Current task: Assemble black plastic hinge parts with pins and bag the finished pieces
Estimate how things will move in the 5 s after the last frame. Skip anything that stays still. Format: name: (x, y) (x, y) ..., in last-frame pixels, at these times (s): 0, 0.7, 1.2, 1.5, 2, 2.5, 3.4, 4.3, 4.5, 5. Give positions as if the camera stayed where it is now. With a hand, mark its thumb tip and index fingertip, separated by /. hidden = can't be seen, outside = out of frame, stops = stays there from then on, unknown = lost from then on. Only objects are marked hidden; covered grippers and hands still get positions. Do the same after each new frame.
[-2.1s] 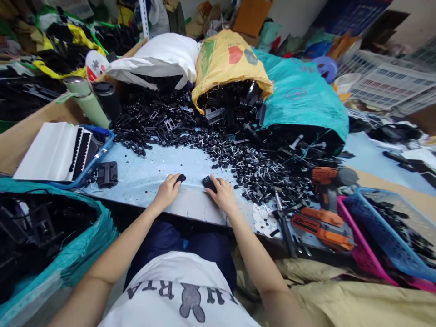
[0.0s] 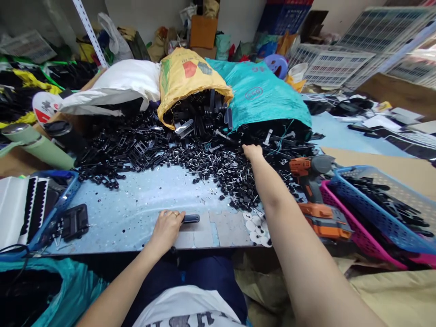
black plastic hinge body: (185, 219) (179, 227) (176, 229) (181, 222) (183, 222) (184, 222) (187, 221) (185, 223) (185, 224) (190, 223)
long black plastic hinge arm: hidden (209, 229) (205, 233) (211, 226) (213, 226) (213, 226) (218, 226) (216, 224) (218, 232) (212, 230)
left hand: (179, 221)/(186, 214) (202, 239)/(196, 218) (197, 239)/(193, 223) (204, 226)/(200, 210) (181, 190)/(179, 191) (170, 218)/(166, 222) (200, 235)/(197, 219) (178, 238)/(174, 243) (175, 237)/(172, 242) (192, 228)/(187, 222)
right hand: (246, 149)/(243, 150) (207, 235)/(212, 228) (204, 236)/(209, 230) (208, 232)/(213, 225) (220, 199)/(214, 200) (203, 217)/(201, 218) (205, 233)/(200, 218) (167, 235)/(159, 226) (168, 232)/(162, 223) (211, 234)/(223, 231)

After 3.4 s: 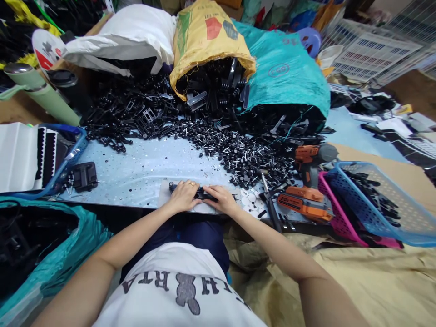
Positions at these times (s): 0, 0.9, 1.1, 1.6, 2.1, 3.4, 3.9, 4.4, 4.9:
teal woven sack of black hinges: (44, 253) (44, 253) (44, 253) (44, 253) (44, 253) (17, 257) (23, 255) (29, 248) (29, 248)
black plastic hinge body: (189, 190) (189, 190) (189, 192) (193, 192) (207, 246) (175, 160) stops
long black plastic hinge arm: (218, 197) (217, 194) (219, 201) (212, 199) (222, 253) hidden hidden hidden hidden
left hand: (201, 202)/(200, 188) (182, 202)/(177, 206) (179, 200)/(175, 205) (196, 194)/(191, 190) (187, 237)/(206, 231) (43, 255)/(52, 260) (10, 207)/(7, 209) (124, 151)/(119, 140) (111, 101)/(98, 97)
right hand: (206, 200)/(203, 188) (173, 196)/(166, 188) (174, 195)/(169, 187) (212, 201)/(223, 201) (220, 218)/(196, 210) (166, 132)/(167, 131) (148, 129)/(149, 127) (183, 105)/(187, 97) (161, 95)/(167, 90)

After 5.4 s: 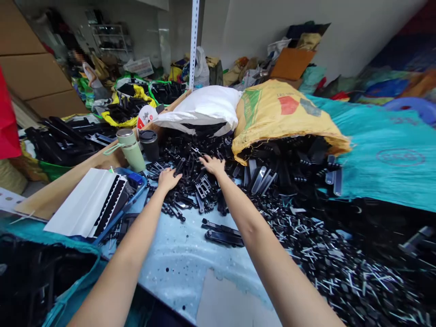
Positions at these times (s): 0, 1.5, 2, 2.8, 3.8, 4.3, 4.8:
black plastic hinge body: hidden (269, 326) outside outside outside outside outside
short black plastic link: hidden (227, 295) outside outside hidden hidden hidden
heap of black plastic links: (187, 177) (185, 213) stops
left hand: (181, 174)/(176, 171) (225, 307)/(225, 289) outside/(275, 322) outside/(270, 317) outside outside outside
right hand: (199, 159)/(205, 157) outside/(266, 313) outside/(267, 300) outside/(270, 307) outside outside outside

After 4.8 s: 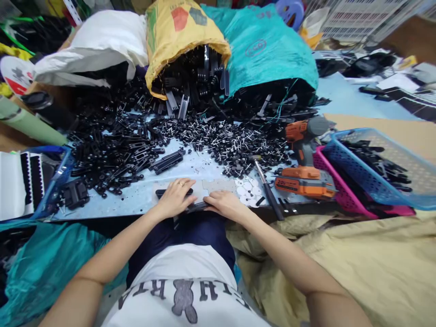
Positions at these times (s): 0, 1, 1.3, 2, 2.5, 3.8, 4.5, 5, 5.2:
black plastic hinge body: (168, 163) (168, 163) (168, 163) (168, 163) (168, 163) (168, 163) (168, 163) (163, 165) (178, 160)
black plastic hinge body: (174, 193) (172, 193) (186, 189) (186, 189) (187, 190) (189, 197) (191, 264) (182, 189) (182, 195)
long black plastic hinge arm: (201, 206) (198, 195) (210, 194) (212, 196) (212, 196) (209, 199) (207, 272) hidden hidden
left hand: (196, 197)/(196, 186) (196, 207)/(191, 189) (195, 158)/(196, 153) (163, 185)/(168, 188) (170, 187)/(174, 184) (192, 213)/(190, 193) (183, 232)/(182, 225) (188, 201)/(180, 181) (181, 198)/(183, 188)
right hand: (204, 209)/(206, 203) (203, 198)/(207, 192) (210, 200)/(213, 193) (226, 176)/(224, 171) (208, 180)/(207, 179) (208, 197)/(220, 193) (218, 272)/(214, 244) (160, 174)/(155, 164) (177, 165)/(173, 156)

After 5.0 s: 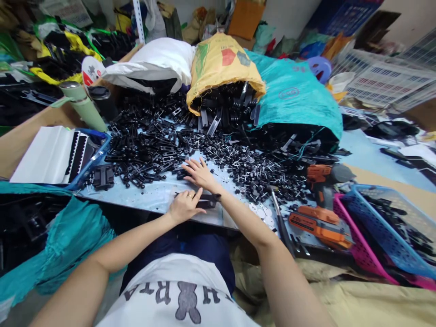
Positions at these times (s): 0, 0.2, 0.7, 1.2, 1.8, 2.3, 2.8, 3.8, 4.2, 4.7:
black plastic hinge body: (186, 174) (198, 172) (199, 165) stops
black plastic hinge body: (201, 200) (199, 206) (200, 176) stops
black plastic hinge body: (215, 124) (215, 124) (214, 121) (215, 143) (208, 197) (205, 198) (213, 194) (194, 197) (191, 198) (188, 200)
short black plastic link: hidden hidden hidden (169, 151) (198, 185) (198, 190) (200, 188) (188, 222) hidden hidden
long black plastic hinge arm: hidden hidden hidden hidden hidden hidden hidden (232, 197) (227, 208) (219, 210)
left hand: (206, 213)/(202, 192) (197, 209)/(202, 200) (176, 159)/(177, 149) (174, 153)/(173, 147) (196, 189)/(199, 179) (198, 190)/(202, 179) (197, 192)/(197, 198) (198, 203)/(199, 202) (202, 203)/(206, 199) (206, 217)/(205, 198)
right hand: (186, 180)/(183, 171) (199, 177)/(197, 168) (209, 128)/(221, 122) (210, 158)/(212, 151) (208, 184)/(205, 174) (201, 196)/(202, 179) (208, 191)/(207, 175) (235, 206)/(226, 199) (225, 212)/(223, 206) (217, 216)/(219, 211)

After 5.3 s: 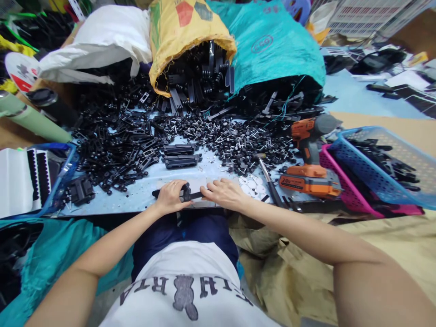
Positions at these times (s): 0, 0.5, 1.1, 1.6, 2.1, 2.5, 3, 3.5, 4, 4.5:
black plastic hinge body: (170, 192) (171, 191) (186, 188) (186, 188) (187, 188) (183, 188) (183, 189) (183, 188) (186, 187) (191, 193)
long black plastic hinge arm: (198, 195) (196, 194) (212, 195) (212, 196) (212, 196) (212, 196) (216, 198) (215, 198) (216, 200) (207, 200)
left hand: (192, 202)/(188, 184) (193, 200)/(187, 187) (223, 165)/(226, 167) (167, 181)/(171, 182) (165, 187)/(170, 187) (172, 192)/(164, 185) (179, 197)/(176, 202) (178, 198)/(175, 204) (192, 192)/(195, 182) (192, 196)/(188, 192)
right hand: (203, 197)/(202, 191) (201, 196)/(202, 188) (217, 193)/(217, 187) (220, 175)/(217, 173) (205, 187)/(203, 191) (185, 191)/(181, 183) (183, 191)/(167, 183) (181, 192)/(166, 185) (178, 204)/(181, 203) (206, 203)/(219, 197)

